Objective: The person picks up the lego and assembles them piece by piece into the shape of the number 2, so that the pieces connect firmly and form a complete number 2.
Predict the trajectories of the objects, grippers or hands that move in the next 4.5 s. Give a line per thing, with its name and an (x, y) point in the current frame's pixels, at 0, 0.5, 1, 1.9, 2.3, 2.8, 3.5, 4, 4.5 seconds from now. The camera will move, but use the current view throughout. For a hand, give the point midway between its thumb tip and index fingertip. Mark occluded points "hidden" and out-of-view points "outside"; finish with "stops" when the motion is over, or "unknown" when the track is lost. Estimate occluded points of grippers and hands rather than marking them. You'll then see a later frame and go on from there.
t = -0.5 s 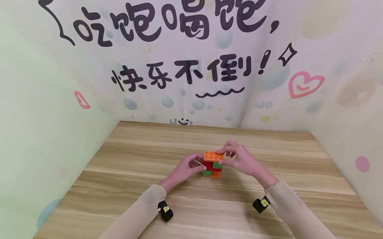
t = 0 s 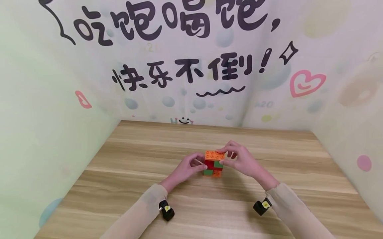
orange, green and red lego assembly: (214, 164) (213, 164) (214, 164) (214, 160) (214, 158) (213, 156) (213, 156) (214, 156) hidden
right hand: (217, 157) (218, 156) (222, 158) (221, 151) (220, 147) (220, 150) stops

